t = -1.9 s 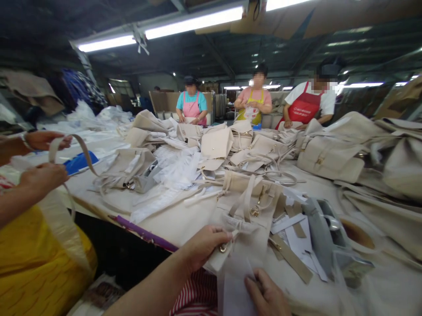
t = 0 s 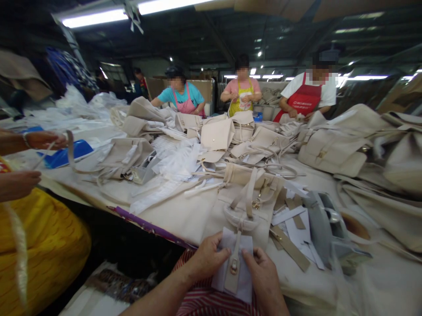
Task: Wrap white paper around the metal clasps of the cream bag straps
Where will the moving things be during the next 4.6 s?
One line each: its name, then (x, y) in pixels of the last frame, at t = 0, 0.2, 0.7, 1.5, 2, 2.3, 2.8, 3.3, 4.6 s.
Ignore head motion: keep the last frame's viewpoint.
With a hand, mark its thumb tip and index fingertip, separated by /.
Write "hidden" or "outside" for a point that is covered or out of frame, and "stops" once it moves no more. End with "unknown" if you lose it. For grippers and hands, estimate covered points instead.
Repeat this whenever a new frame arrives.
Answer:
white wrapping paper sheet: (234, 265) (234, 267) (235, 262) (240, 262) (241, 260) (240, 261) (241, 262) (237, 263) (228, 266)
left hand: (230, 251)/(236, 245) (230, 255)/(234, 251) (226, 234)/(227, 246) (233, 251)/(234, 237) (236, 255)/(238, 237) (236, 256)/(235, 237) (236, 252)/(235, 236) (233, 250)/(230, 232) (228, 259)/(227, 238)
right hand: (243, 249)/(243, 254) (242, 253)/(245, 260) (244, 251)/(245, 253) (243, 252)/(242, 249) (241, 252)/(240, 244) (240, 252)/(240, 244) (242, 254)/(241, 247) (247, 239)/(251, 238) (244, 250)/(234, 240)

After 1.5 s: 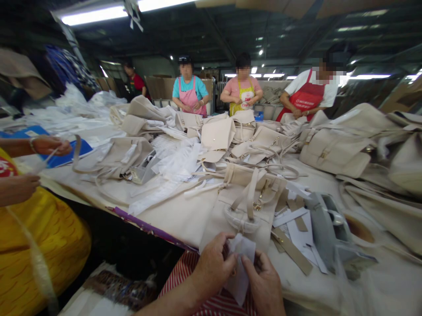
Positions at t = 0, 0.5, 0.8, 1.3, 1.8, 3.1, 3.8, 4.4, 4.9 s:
white wrapping paper sheet: (241, 266) (242, 264) (241, 264) (242, 265) (238, 267) (228, 270) (229, 269) (227, 270) (227, 275)
left hand: (234, 254)/(235, 239) (237, 259)/(239, 240) (237, 260)/(236, 239) (237, 256)/(236, 238) (234, 253)/(231, 234) (229, 262)/(228, 240) (227, 266)/(226, 243) (225, 269)/(228, 246) (230, 261)/(230, 263)
right hand: (244, 256)/(243, 252) (242, 255)/(241, 246) (241, 255)/(241, 246) (243, 257)/(242, 250) (249, 242)/(253, 240) (245, 253)/(235, 243) (254, 262)/(239, 245) (241, 257)/(235, 254) (241, 260)/(233, 259)

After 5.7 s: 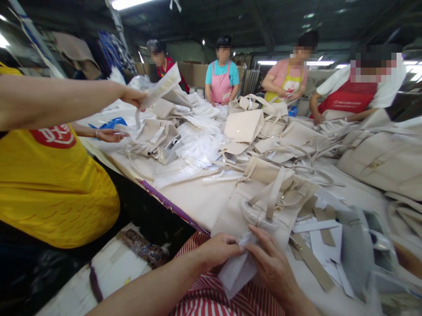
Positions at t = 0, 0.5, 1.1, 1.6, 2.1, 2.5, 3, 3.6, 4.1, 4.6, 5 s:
white wrapping paper sheet: (239, 268) (241, 268) (238, 270) (236, 260) (235, 262) (239, 262) (242, 262) (244, 260) (244, 261) (243, 256) (242, 253)
left hand: (247, 251)/(245, 255) (246, 253)/(248, 254) (246, 260)/(251, 248) (235, 265)/(236, 242) (230, 266)/(235, 265) (233, 280)/(236, 258) (234, 278)/(234, 256) (233, 276)/(238, 250) (229, 274)/(242, 250) (234, 272)/(247, 254) (235, 272)/(248, 258)
right hand: (255, 250)/(246, 248) (275, 264)/(262, 248) (259, 263)/(252, 261) (251, 252)/(250, 257) (251, 245)/(248, 251) (259, 257)/(253, 255) (244, 276)/(260, 259) (251, 275)/(258, 252) (250, 273)/(257, 252) (243, 266)/(247, 243) (243, 262)/(249, 241)

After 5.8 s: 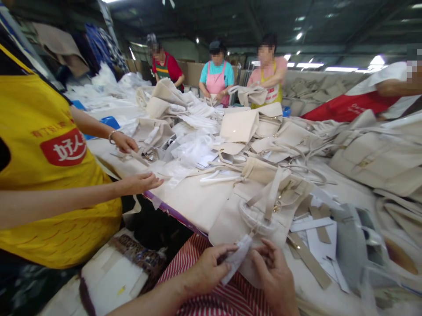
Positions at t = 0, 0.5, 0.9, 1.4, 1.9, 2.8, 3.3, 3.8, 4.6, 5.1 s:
white wrapping paper sheet: (237, 258) (240, 261) (239, 263) (243, 265) (243, 267) (245, 263) (250, 262) (246, 260) (243, 265) (250, 261)
cream bag strap with metal clasp: (237, 256) (240, 260) (239, 261) (244, 264) (244, 265) (247, 258) (251, 258) (247, 256) (244, 261) (251, 257)
left hand: (229, 270)/(241, 250) (230, 275)/(240, 246) (223, 267)/(235, 256) (250, 254)/(246, 252) (250, 252)/(246, 245) (253, 240)/(248, 244) (253, 245)/(255, 249) (251, 242)/(251, 248) (251, 241)/(250, 246) (259, 240)/(252, 241)
right hand: (256, 251)/(261, 241) (247, 244)/(246, 254) (250, 241)/(247, 252) (253, 243)/(250, 252) (254, 244)/(251, 252) (254, 245)/(249, 245) (257, 244)/(254, 238) (253, 241)/(255, 245) (252, 238)/(249, 238) (248, 248)/(242, 253)

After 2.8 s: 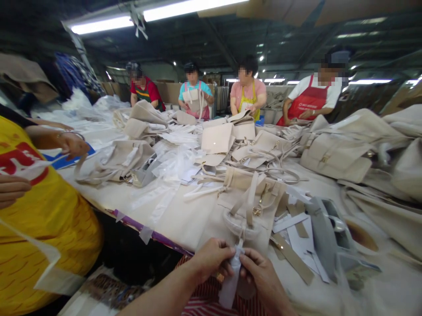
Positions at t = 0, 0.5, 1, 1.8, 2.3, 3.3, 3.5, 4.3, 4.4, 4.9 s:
white wrapping paper sheet: (231, 276) (235, 274) (232, 273) (229, 279) (235, 273) (242, 269) (243, 268) (243, 266) (243, 266) (237, 270)
cream bag strap with metal clasp: (233, 271) (236, 270) (233, 269) (229, 274) (235, 269) (241, 267) (242, 265) (242, 264) (243, 264) (236, 267)
left hand: (237, 250)/(234, 255) (237, 255)/(240, 259) (235, 253)/(237, 259) (234, 252)/(234, 257) (241, 249)/(236, 251) (236, 239)/(235, 245) (235, 239)/(236, 246) (234, 240)/(235, 245) (233, 240)/(235, 246) (235, 241)/(232, 249)
right hand: (238, 255)/(235, 257) (240, 254)/(239, 248) (237, 251)/(241, 255) (234, 249)/(233, 249) (231, 259)/(228, 267) (234, 286)/(235, 290) (238, 279)/(236, 281) (238, 280)/(238, 283) (240, 280)/(237, 281) (284, 314)/(280, 312)

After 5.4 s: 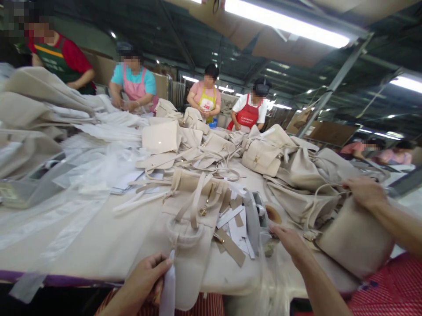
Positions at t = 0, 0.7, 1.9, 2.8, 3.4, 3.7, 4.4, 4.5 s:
white wrapping paper sheet: (169, 287) (169, 288) (165, 294) (166, 295) (167, 291) (166, 292) (166, 297) (165, 297)
cream bag strap with metal clasp: (169, 283) (170, 284) (166, 288) (166, 289) (167, 286) (167, 288) (166, 291) (165, 292)
small piece of clear tape: hidden (279, 242) (171, 268) (169, 276) (169, 274) (169, 276) (168, 270) (167, 271)
left hand: (174, 257)/(171, 269) (174, 257)/(170, 269) (173, 266)/(174, 272) (167, 266)/(171, 266) (168, 261)/(170, 268) (169, 268)/(170, 269) (167, 267)/(169, 270) (167, 266)/(168, 269)
right hand: (272, 223)/(269, 230) (281, 242)/(281, 252) (175, 265)/(176, 277) (172, 265)/(174, 276) (173, 264)/(173, 274) (176, 268)/(172, 273) (177, 264)/(174, 248) (176, 264)/(168, 254)

